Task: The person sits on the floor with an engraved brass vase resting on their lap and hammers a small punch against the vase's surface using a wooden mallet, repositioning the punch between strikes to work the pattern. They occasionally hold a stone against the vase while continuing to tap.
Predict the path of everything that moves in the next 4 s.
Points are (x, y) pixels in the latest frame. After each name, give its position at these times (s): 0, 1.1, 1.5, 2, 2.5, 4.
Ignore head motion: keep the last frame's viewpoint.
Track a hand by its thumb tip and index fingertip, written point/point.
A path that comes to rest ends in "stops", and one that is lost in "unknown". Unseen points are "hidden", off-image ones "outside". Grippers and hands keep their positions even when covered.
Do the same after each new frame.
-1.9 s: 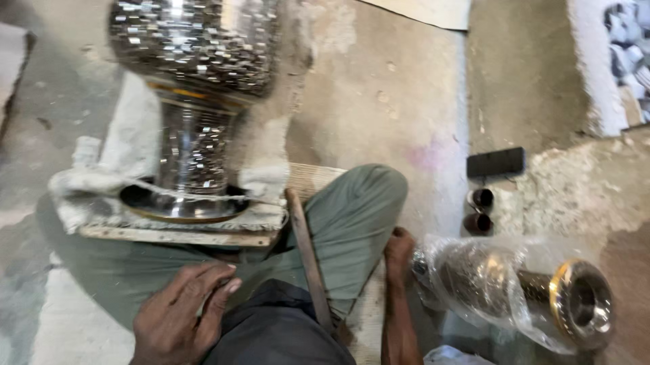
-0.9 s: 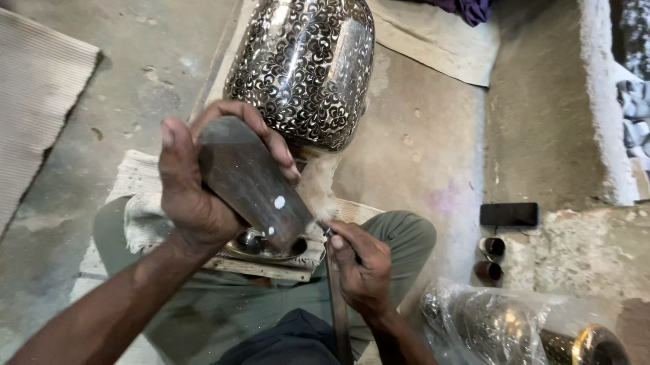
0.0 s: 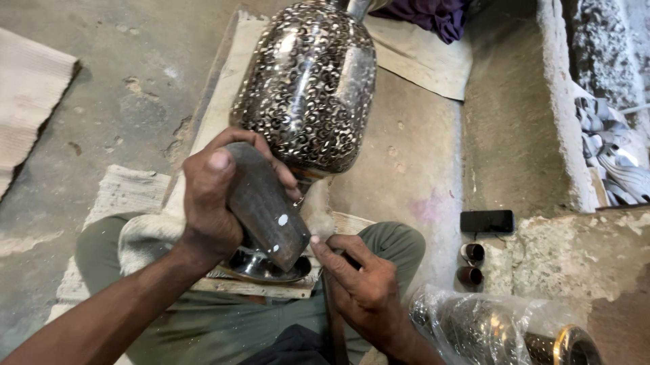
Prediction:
dark flat sharpening stone: (264, 206) (193, 170) (64, 255) (174, 249) (157, 323) (306, 215)
small metal punch: (343, 258) (369, 273) (363, 271) (377, 274) (357, 316) (350, 253)
left hand: (220, 153)/(266, 154) (209, 176)/(182, 169) (56, 220)/(59, 206) (182, 247)/(163, 228) (35, 335)/(138, 271) (272, 169)/(290, 159)
right hand: (330, 269)/(316, 246) (358, 269)/(360, 253) (351, 263)/(352, 248) (365, 268)/(367, 254) (344, 311)/(346, 295) (351, 256)/(345, 244)

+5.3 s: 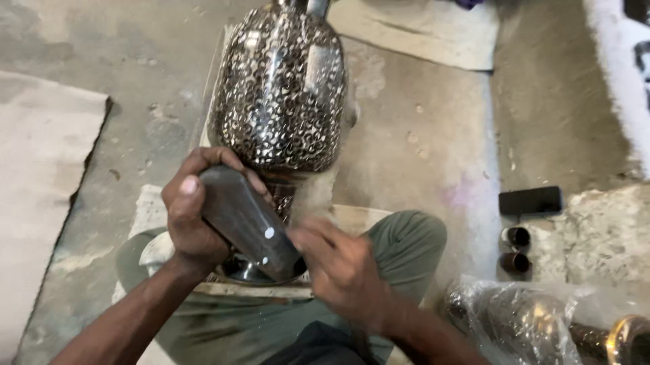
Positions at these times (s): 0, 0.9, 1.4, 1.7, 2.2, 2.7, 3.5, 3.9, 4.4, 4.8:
dark flat sharpening stone: (248, 221) (259, 223) (263, 219) (266, 217) stops
small metal punch: hidden hidden hidden hidden hidden hidden (302, 209) (315, 225) (330, 244) (349, 247)
left hand: (189, 180)/(233, 162) (207, 178)/(244, 159) (213, 179)/(252, 162) (214, 172)/(255, 159) (215, 173)/(254, 158) (222, 175)/(261, 160) (213, 168)/(257, 157) (219, 170)/(261, 158) stops
right hand: (301, 242)/(286, 228) (310, 243)/(299, 232) (315, 233)/(306, 222) (315, 229)/(308, 222) (312, 237)/(302, 226) (315, 227)/(310, 219) (307, 228)/(302, 215) (313, 229)/(304, 219) (326, 241)/(321, 235) (331, 242)/(321, 232)

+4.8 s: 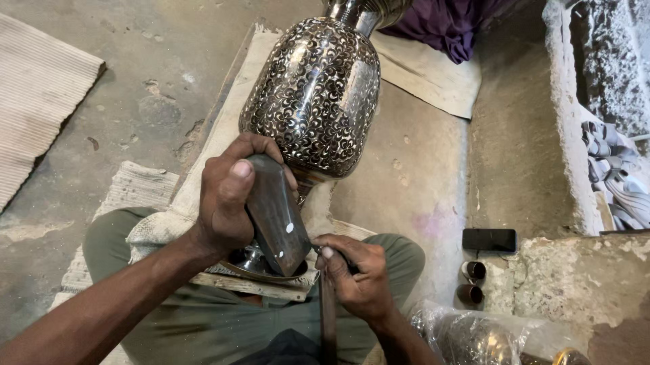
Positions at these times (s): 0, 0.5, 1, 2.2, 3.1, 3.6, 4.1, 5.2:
small metal punch: (337, 258) (329, 265) (322, 231) (332, 240) (334, 256) (332, 253) hidden (337, 265)
right hand: (321, 250)/(311, 240) (314, 252)/(310, 240) (314, 240)/(307, 224) (318, 234)/(315, 218) (323, 243)/(322, 231) (320, 248)/(315, 235) (327, 245)/(322, 229) (324, 257)/(323, 250)

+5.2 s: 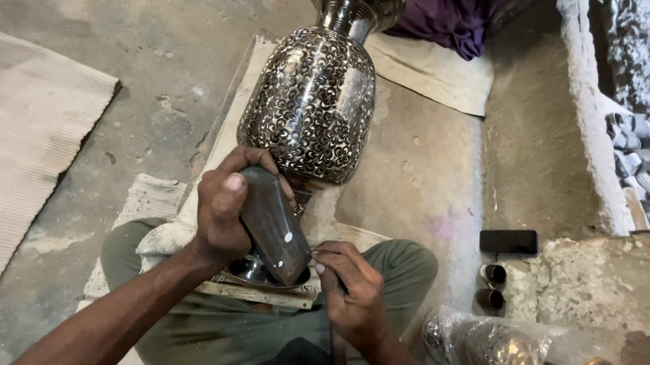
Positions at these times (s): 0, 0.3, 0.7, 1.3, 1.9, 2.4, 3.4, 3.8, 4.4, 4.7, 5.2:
small metal punch: (333, 274) (339, 272) (335, 278) hidden hidden hidden (316, 252) (316, 247) hidden hidden hidden
right hand: (320, 265)/(318, 259) (319, 266)/(315, 257) (317, 276)/(316, 261) (315, 261)/(312, 248) (310, 253)/(310, 240) (315, 250)/(316, 243) (324, 251)/(316, 235) (321, 248)/(314, 232) (316, 236)/(310, 217) (316, 250)/(310, 230) (314, 239)/(309, 217)

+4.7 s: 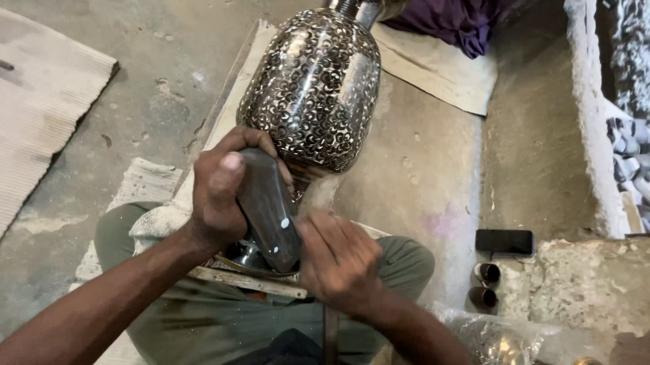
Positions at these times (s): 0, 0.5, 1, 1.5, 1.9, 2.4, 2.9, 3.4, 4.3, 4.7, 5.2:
dark flat sharpening stone: (268, 210) (265, 208) (270, 209) (273, 209) (271, 209) (272, 209) (260, 190) (22, 279) hidden hidden hidden
small metal punch: hidden hidden hidden (312, 239) (311, 239) (309, 240) (345, 240) (395, 291) (345, 302) (292, 277) (199, 233)
long wooden mallet stick: (330, 330) (330, 330) (330, 330) (330, 330) (330, 330) (330, 330) (330, 330) (330, 330) (330, 330) (330, 330) (330, 309)
left hand: (235, 158)/(272, 156) (230, 155)/(270, 151) (233, 156)/(271, 154) (237, 156)/(272, 153) (236, 156)/(272, 153) (238, 152)/(273, 151) (200, 116)/(246, 117) outside/(10, 217) (121, 364)/outside outside/(210, 361) (236, 272)/(231, 244)
right hand: (310, 241)/(305, 221) (309, 230)/(305, 207) (312, 240)/(307, 219) (316, 248)/(312, 233) (310, 241)/(309, 226) (309, 238)/(309, 229) (339, 232)/(339, 221) (381, 277)/(385, 271) (327, 289)/(330, 282) (277, 364)/(276, 364) (322, 322)/(339, 313)

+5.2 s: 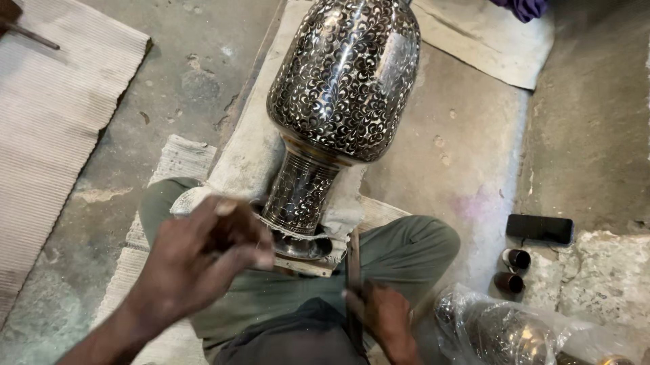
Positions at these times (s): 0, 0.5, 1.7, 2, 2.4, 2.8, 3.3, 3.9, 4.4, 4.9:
small metal punch: (234, 218) (317, 214) (322, 213) (317, 211) (312, 208) (303, 203) (293, 198) (281, 192) (271, 188) (328, 207)
long wooden mallet stick: (354, 289) (500, 241) (383, 199) (395, 198) (383, 173) (357, 189) (362, 164) (325, 171) (307, 144) (478, 169)
left hand: (268, 256)/(263, 230) (307, 233)/(318, 207) (294, 234)/(309, 213) (289, 228)/(308, 210) (285, 226)/(305, 204) (282, 224)/(301, 210) (281, 219)/(293, 206) (276, 214)/(286, 191) (270, 209)/(273, 201) (305, 225)/(329, 203)
right hand: (345, 297)/(362, 290) (429, 289)/(440, 273) (430, 228)/(436, 196) (429, 225)/(428, 198) (428, 223)/(422, 189) (426, 222)/(423, 180) (427, 215)/(412, 173) (420, 196)/(401, 156) (411, 185)/(390, 154) (409, 236)/(421, 224)

